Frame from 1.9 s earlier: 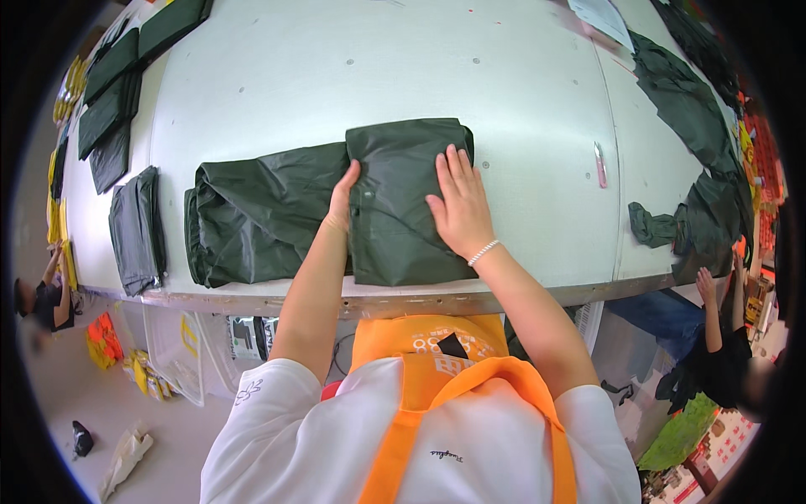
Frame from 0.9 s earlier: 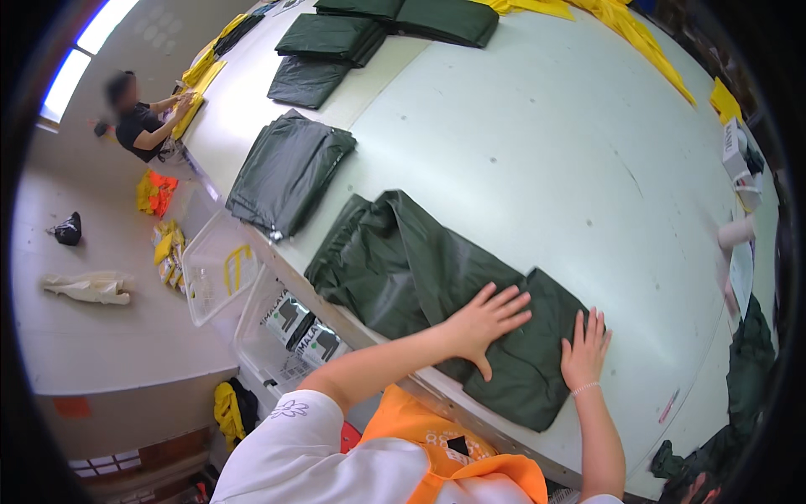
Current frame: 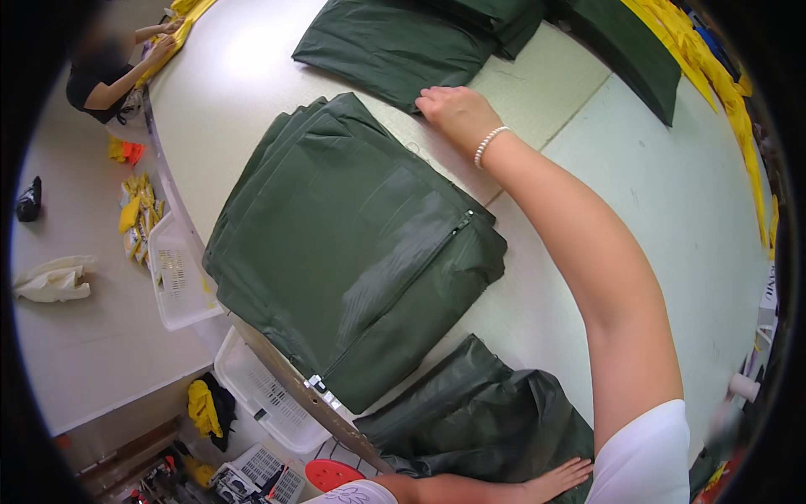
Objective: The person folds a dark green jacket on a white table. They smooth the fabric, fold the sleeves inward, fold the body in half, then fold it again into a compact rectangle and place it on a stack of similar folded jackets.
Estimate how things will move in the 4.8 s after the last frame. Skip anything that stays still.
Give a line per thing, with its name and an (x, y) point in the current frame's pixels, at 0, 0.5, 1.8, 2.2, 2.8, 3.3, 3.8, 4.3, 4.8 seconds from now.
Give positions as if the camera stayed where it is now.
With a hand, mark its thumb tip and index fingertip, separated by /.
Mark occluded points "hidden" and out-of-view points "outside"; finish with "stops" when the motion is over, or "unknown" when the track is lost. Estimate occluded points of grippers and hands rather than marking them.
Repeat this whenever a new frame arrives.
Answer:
dark green jacket: (485, 428) (485, 428) (485, 428) (498, 434) outside (463, 404) outside (587, 483) outside
folded dark green trousers: (390, 50) (619, 284) (555, 450) (546, 455) (544, 457) (544, 457) hidden hidden hidden
right hand: (444, 113)/(437, 108) (605, 393)/(603, 379) (595, 485)/(601, 474) (595, 488)/(621, 477) (635, 463)/(631, 463) outside (555, 495)/(574, 472) (622, 484)/(632, 466) outside/(615, 503)

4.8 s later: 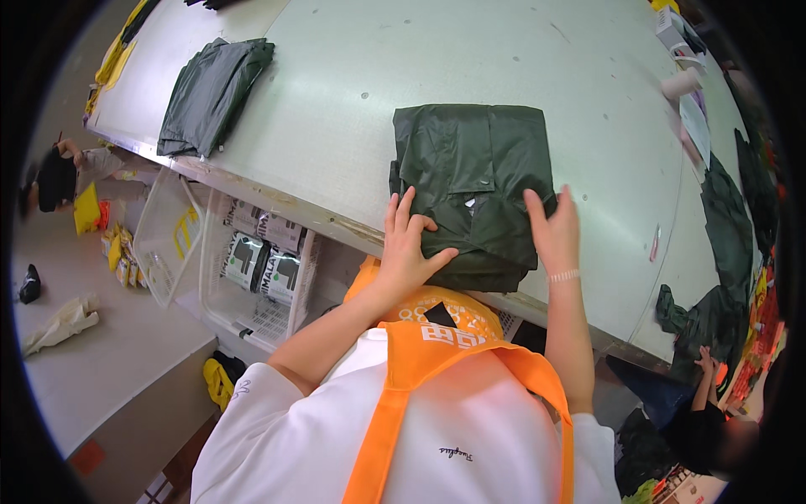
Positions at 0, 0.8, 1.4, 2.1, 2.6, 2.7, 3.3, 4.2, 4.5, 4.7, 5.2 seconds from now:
dark green jacket: (472, 189) (470, 187) (432, 182) (346, 99) (436, 123) (499, 150) (499, 252) (439, 202) (441, 258) (435, 276) hidden
dark green zippered pouch: (212, 98) (212, 98) (212, 98) (212, 98) (268, 79) (319, 94) (419, 126) (453, 96) (433, 130) (419, 122) (463, 106)
left hand: (448, 252)/(430, 227) (440, 230)/(393, 205) (412, 234)/(374, 221) (308, 148)/(303, 126) (308, 120)/(302, 89) (365, 161)/(362, 125) (418, 167)/(420, 161) (359, 150)/(359, 166) (397, 250)/(390, 244) (421, 238)/(406, 213) (423, 225)/(448, 218)
right hand: (526, 200)/(561, 190) (519, 199)/(552, 202) (463, 220)/(492, 172) (346, 151)/(369, 104) (439, 158)/(459, 142) (495, 186)/(512, 176) (479, 307)/(503, 277) (439, 225)/(455, 205) (445, 207)/(458, 202) (440, 212)/(453, 210) (415, 167)/(430, 152)

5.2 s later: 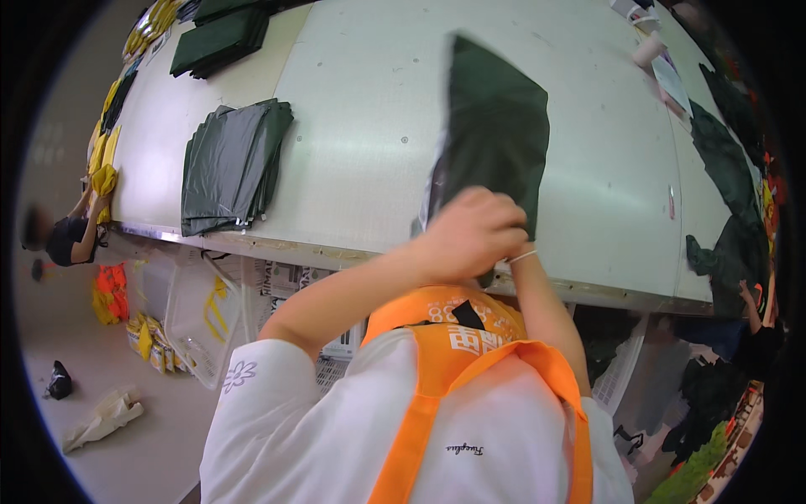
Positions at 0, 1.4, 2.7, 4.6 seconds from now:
dark green jacket: hidden (451, 178) (531, 164) (560, 227)
dark green zippered pouch: (491, 139) (441, 128) (477, 135) (527, 188)
left hand: (491, 245)/(512, 234) (457, 250)/(469, 214) (496, 175)/(528, 147) (557, 221)/(576, 195)
right hand: (463, 199)/(468, 183) (469, 216)/(462, 211) (498, 200)/(501, 193) (538, 274)/(539, 273)

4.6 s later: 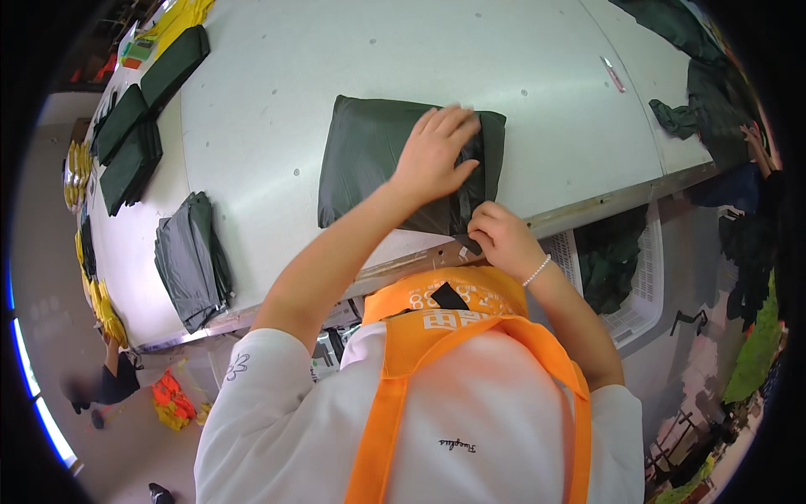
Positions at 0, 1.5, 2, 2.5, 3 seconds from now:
dark green zippered pouch: (405, 164) (398, 214) (410, 214) (418, 213) (411, 207)
left hand: (473, 170)/(477, 133) (450, 199)/(441, 148) (457, 198)/(454, 155) (436, 139)/(432, 141) (451, 147)/(429, 140)
right hand: (475, 236)/(476, 234) (452, 175)/(455, 173) (458, 141)/(455, 141) (448, 139)/(449, 138) (478, 232)/(481, 229)

